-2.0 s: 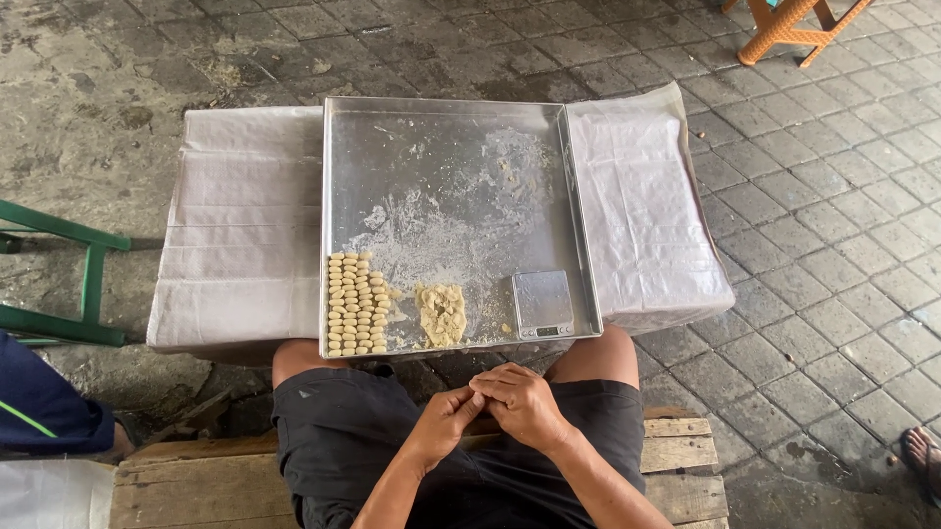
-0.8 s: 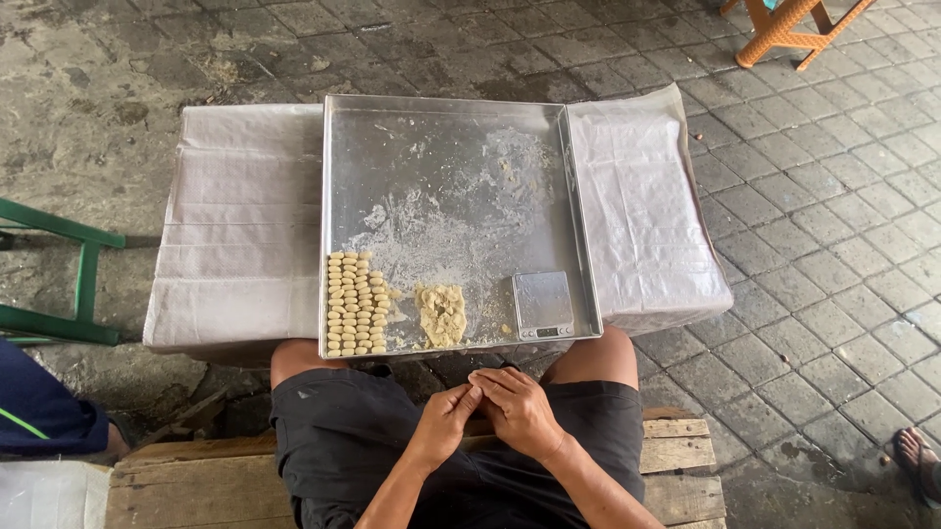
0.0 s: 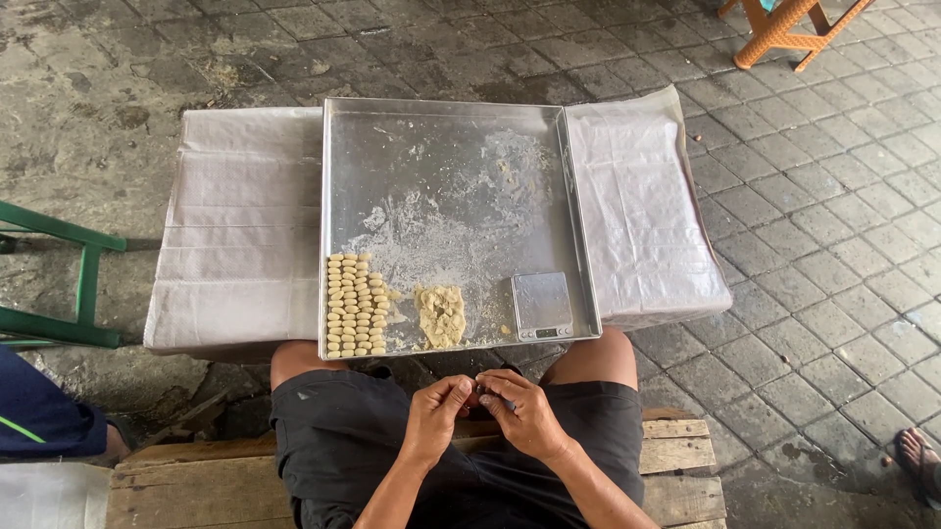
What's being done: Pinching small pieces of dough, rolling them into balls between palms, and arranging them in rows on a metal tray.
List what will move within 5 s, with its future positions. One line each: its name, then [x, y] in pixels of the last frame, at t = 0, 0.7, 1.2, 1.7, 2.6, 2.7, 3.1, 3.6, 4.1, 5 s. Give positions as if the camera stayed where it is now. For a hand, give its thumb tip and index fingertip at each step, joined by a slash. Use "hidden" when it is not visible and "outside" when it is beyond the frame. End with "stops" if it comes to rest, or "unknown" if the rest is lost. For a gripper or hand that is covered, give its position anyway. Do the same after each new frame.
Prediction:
small oval dough piece: [476, 388] [477, 393] [507, 401] hidden hidden hidden hidden hidden hidden hidden
left hand: [467, 388]/[480, 385] [462, 389]/[469, 383] [500, 409]/[497, 369] [458, 378]/[471, 346] [472, 386]/[461, 322] [482, 392]/[470, 326] [508, 420]/[480, 332] [536, 469]/[520, 362] [550, 482]/[534, 371] [520, 429]/[492, 335]
right hand: [483, 399]/[478, 378] [485, 398]/[478, 377] [508, 340]/[491, 304] [478, 376]/[470, 313] [497, 388]/[477, 333] [501, 397]/[478, 349] [525, 377]/[480, 345] [552, 357]/[485, 332] [524, 355]/[469, 334] [523, 379]/[467, 358]

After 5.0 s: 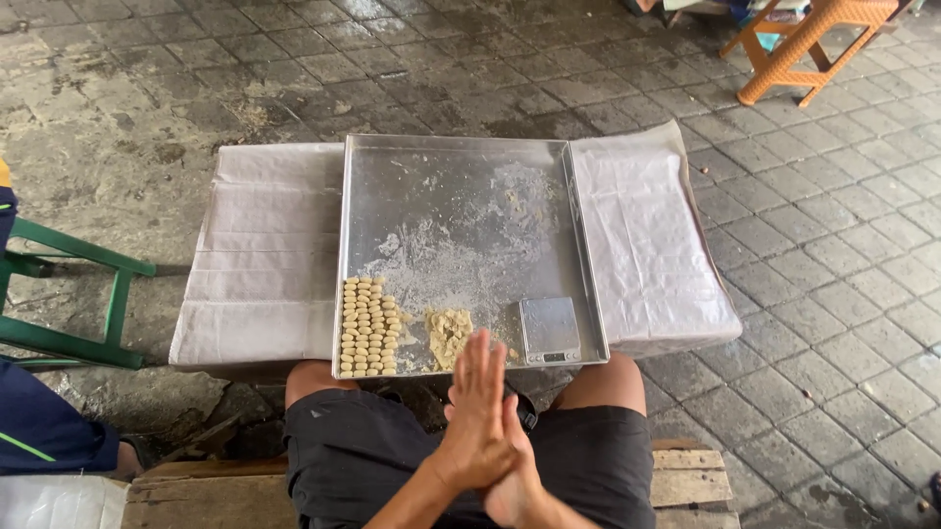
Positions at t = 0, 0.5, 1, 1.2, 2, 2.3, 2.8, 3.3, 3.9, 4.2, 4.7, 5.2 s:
left hand: [523, 439]/[497, 348] [499, 417]/[484, 350] [487, 446]/[486, 368] [470, 428]/[467, 348] [491, 435]/[484, 354] [533, 464]/[509, 367] [541, 456]/[523, 360] [494, 409]/[483, 347] [483, 414]/[480, 350] [474, 393]/[485, 347] [450, 375]/[499, 381] [444, 377]/[506, 387]
right hand: [528, 394]/[474, 373] [521, 414]/[487, 379] [523, 399]/[510, 345] [512, 428]/[492, 371] [520, 427]/[483, 384] [545, 382]/[487, 355] [538, 379]/[469, 362] [518, 432]/[466, 398] [516, 381]/[503, 335] [506, 386]/[507, 335] [480, 432]/[474, 389] [488, 420]/[479, 418]

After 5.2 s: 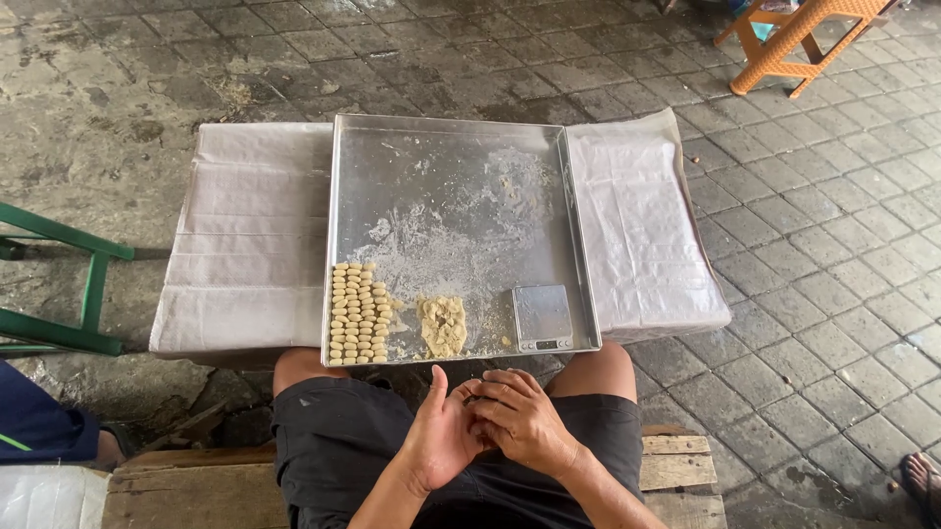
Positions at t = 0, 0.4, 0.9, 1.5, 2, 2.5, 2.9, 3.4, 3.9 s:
small oval dough piece: hidden [488, 400] [480, 390] [475, 382] [437, 370] [401, 291] [378, 283] stops
left hand: [436, 369]/[498, 378] [475, 396]/[489, 387] [472, 387]/[479, 377] [467, 385]/[479, 371] [437, 374]/[436, 348] [453, 382]/[451, 372] [442, 376]/[444, 372] [440, 374]/[442, 371] [447, 338]/[442, 328]
right hand: [480, 411]/[471, 410] [484, 412]/[487, 408] [485, 394]/[484, 388] [479, 385]/[478, 385] [448, 373]/[438, 362] [400, 296]/[398, 293] [384, 276]/[378, 283] [436, 309]/[432, 297] [459, 345]/[459, 338]

